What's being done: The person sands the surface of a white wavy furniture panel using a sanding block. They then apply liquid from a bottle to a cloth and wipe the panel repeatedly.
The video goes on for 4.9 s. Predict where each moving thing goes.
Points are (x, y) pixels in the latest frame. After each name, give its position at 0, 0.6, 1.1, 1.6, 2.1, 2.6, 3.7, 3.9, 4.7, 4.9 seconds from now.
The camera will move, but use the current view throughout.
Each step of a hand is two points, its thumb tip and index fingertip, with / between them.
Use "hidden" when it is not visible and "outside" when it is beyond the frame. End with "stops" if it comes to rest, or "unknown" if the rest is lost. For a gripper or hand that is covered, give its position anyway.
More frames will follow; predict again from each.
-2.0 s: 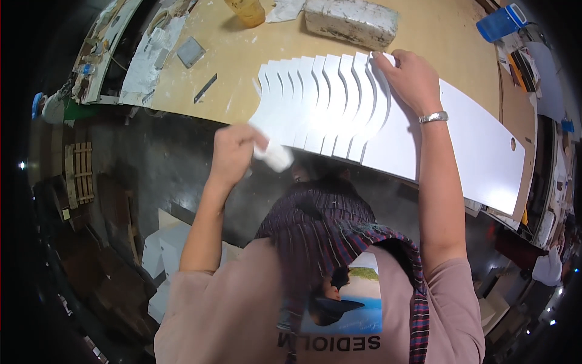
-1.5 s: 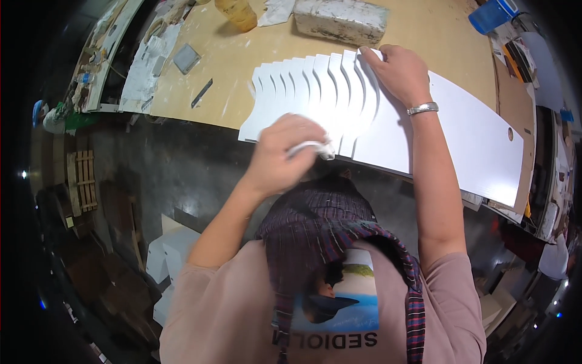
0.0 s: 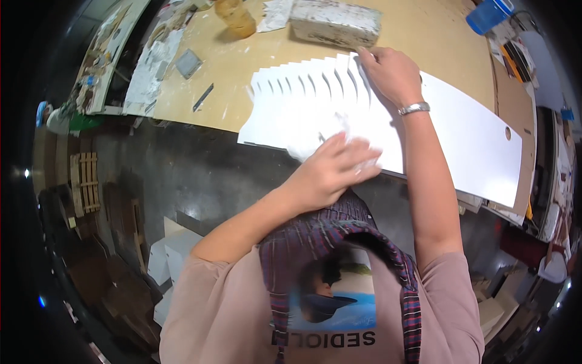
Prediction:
white wiping cloth: (329, 136) (229, 174) (232, 160) (245, 157) (238, 152) (261, 65) (287, 73) (287, 54) (295, 62) (277, 55)
left hand: (354, 178)/(370, 172) (229, 162)/(236, 162) (229, 135)/(238, 134) (232, 143)/(238, 147) (222, 143)/(229, 142) (260, 78)/(268, 65) (288, 101)/(294, 93) (279, 63)/(286, 52) (300, 83)/(319, 72) (266, 69)/(273, 53)
right hand: (360, 50)/(374, 68) (365, 52)/(383, 73) (366, 55)/(383, 73) (369, 55)/(388, 75) (369, 54)/(388, 76) (366, 55)/(385, 74) (364, 57)/(383, 76) (363, 54)/(382, 72) (365, 56)/(377, 69) (362, 65)/(371, 71)

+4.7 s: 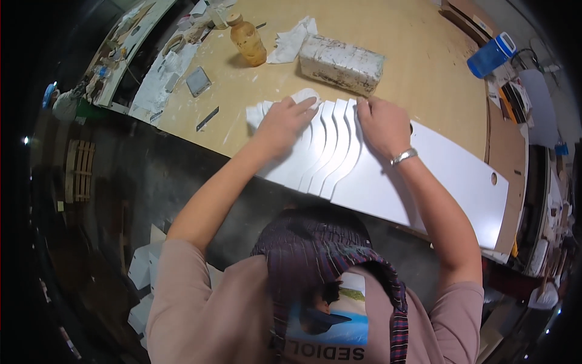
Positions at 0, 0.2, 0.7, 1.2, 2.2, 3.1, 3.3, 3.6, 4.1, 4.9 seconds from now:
white wiping cloth: (296, 100) (279, 90) (291, 94) (282, 107) (264, 117) (229, 130) (227, 121) (224, 101) (221, 92) (211, 95)
amber plastic bottle: (247, 41) (247, 41) (247, 41) (247, 41) (247, 41) (247, 41) (247, 41) (251, 37) (243, 65) (246, 46)
left hand: (298, 121)/(317, 112) (268, 103)/(275, 88) (294, 99)/(292, 88) (274, 122)/(281, 110) (247, 111)/(257, 102) (231, 124)/(239, 105) (223, 112)/(234, 106) (218, 95)/(227, 89) (215, 84)/(220, 71) (204, 92)/(210, 75)
right hand: (361, 101)/(371, 114) (357, 110)/(365, 116) (357, 123)/(364, 116) (361, 126)/(367, 109) (366, 124)/(371, 105) (233, 113)/(234, 117) (249, 86)/(260, 78) (243, 49)/(264, 26) (258, 70)/(253, 53) (249, 61)/(251, 37)

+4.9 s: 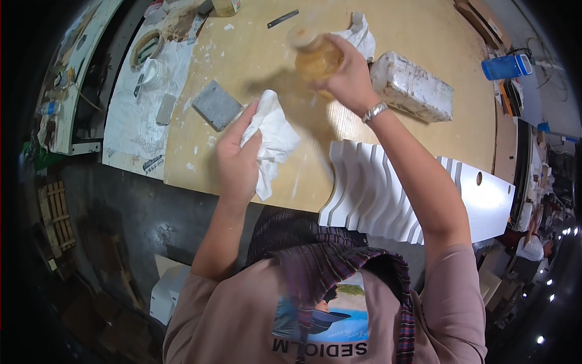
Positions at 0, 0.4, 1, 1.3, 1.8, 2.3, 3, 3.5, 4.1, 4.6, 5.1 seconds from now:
white wiping cloth: (271, 138) (312, 159) (333, 160) (332, 162) (330, 169) (363, 176) (368, 189) (385, 185) (391, 182) (393, 213) (348, 240)
amber plastic bottle: (316, 60) (305, 49) (317, 63) stops
left hand: (259, 136)/(258, 103) (299, 160)/(312, 127) (368, 167)/(389, 155) (366, 164)/(387, 153) (363, 165)/(386, 152) (397, 181)/(414, 171) (400, 195)/(418, 187) (417, 197)/(432, 187) (415, 183)/(436, 173) (412, 225)/(435, 215) (364, 261)/(375, 260)
right hand: (315, 81)/(317, 43) (293, 65)/(299, 33) (448, 141)/(448, 148) (442, 138)/(443, 146) stops

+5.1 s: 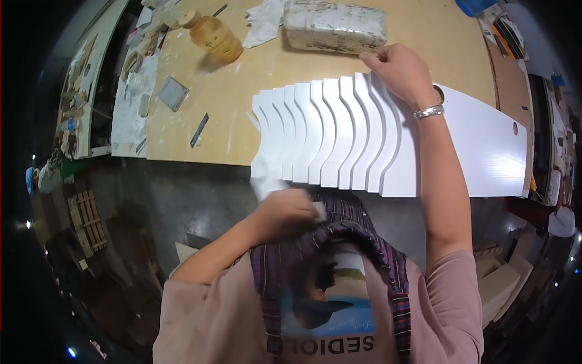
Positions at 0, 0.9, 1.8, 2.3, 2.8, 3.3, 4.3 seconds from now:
white wiping cloth: (273, 189) (256, 172) (246, 184) (250, 206) (243, 165) (200, 158) (183, 137)
left hand: (298, 216)/(314, 217) (252, 166)/(257, 154) (249, 189)/(259, 182) (239, 201)/(252, 194) (243, 176)/(251, 157) (193, 167)/(195, 150) (156, 105)/(158, 94)
right hand: (366, 60)/(383, 74) (366, 58)/(384, 75) (368, 57)/(388, 73) (366, 55)/(389, 74) (366, 54)/(391, 73) (387, 49)/(397, 55) (436, 93)/(443, 78)

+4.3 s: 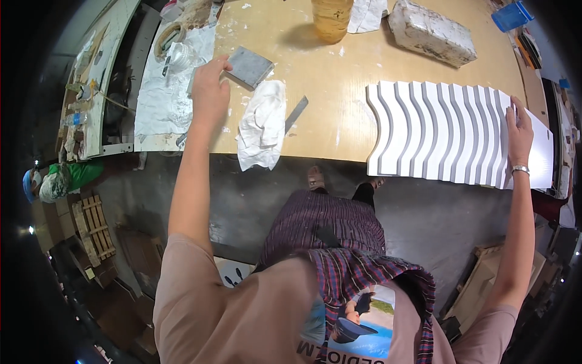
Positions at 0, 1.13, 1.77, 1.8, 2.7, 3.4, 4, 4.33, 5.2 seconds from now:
white wiping cloth: (262, 125) (262, 125) (262, 125) (262, 125) (262, 125) (262, 125) (262, 125) (262, 125) (366, 160)
small light grey sanding block: (193, 84) (365, 150) (354, 173) (357, 166) (358, 171) (355, 177) (350, 189) (216, 89) (204, 78)
left hand: (224, 77)/(230, 63) (362, 159)/(362, 144) (354, 176)/(354, 166) (355, 173)/(354, 162) (355, 177)/(355, 166) (351, 185)/(352, 172) (344, 197)/(347, 181) (222, 94)/(211, 88) (351, 177)/(375, 164)

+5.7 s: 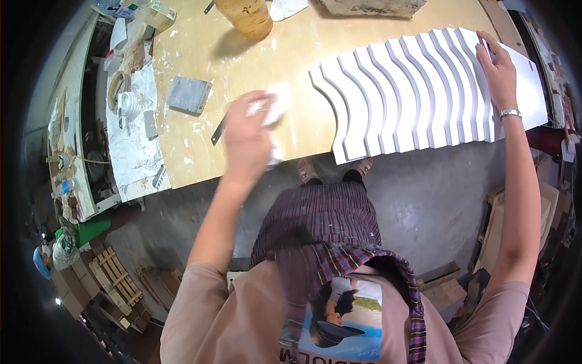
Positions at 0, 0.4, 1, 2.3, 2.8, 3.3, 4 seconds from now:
white wiping cloth: (274, 114) (339, 127) (316, 117) (307, 159) (350, 167) (373, 146) (239, 113)
amber plastic bottle: (246, 15) (246, 15) (246, 15) (246, 15) (246, 15) (246, 15) outside
left hand: (256, 127)/(275, 98) (337, 144)/(361, 129) (335, 133)/(354, 119) (325, 128)/(319, 132) (345, 122)/(364, 129) (350, 151)/(345, 135) (226, 99)/(235, 84)
right hand: (479, 48)/(478, 34) (478, 48)/(479, 33) (474, 43)/(474, 28) (493, 59)/(492, 49) (385, 158)/(385, 144) (391, 114)/(388, 124) (243, 23)/outside

